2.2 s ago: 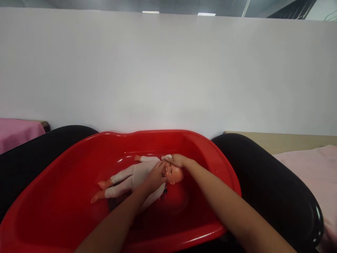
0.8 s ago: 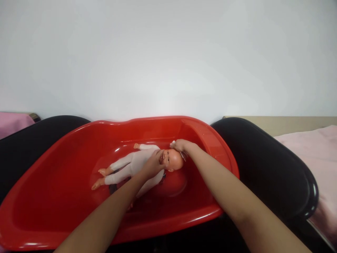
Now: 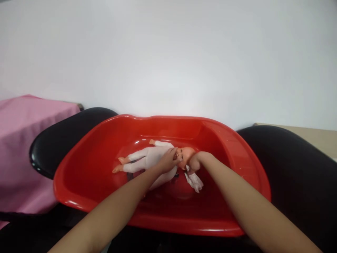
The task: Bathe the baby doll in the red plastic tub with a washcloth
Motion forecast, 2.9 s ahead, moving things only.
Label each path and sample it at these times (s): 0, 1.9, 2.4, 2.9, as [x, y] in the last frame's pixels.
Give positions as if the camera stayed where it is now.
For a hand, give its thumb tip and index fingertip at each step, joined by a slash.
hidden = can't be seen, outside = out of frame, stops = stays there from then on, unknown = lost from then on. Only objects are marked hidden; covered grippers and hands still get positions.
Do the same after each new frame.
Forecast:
small white washcloth: [194, 180] [170, 153] [175, 152] [179, 152]
right hand: [184, 177]/[188, 172] [169, 152]/[170, 157] [183, 170]/[174, 148] [183, 169]/[176, 151]

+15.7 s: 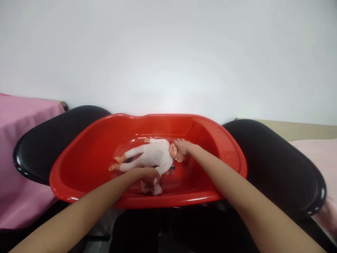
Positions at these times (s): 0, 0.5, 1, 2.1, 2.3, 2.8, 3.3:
baby doll with white body: [155, 154] [155, 152] [154, 153] [152, 145] [151, 143] [151, 142] [152, 140]
small white washcloth: hidden hidden [163, 166] [156, 165] [157, 154] [155, 163] [159, 154]

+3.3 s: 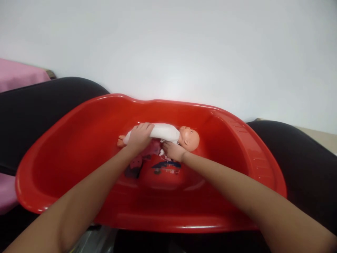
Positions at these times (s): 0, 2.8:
left hand: [152, 133]/[153, 128] [156, 126]/[159, 124]

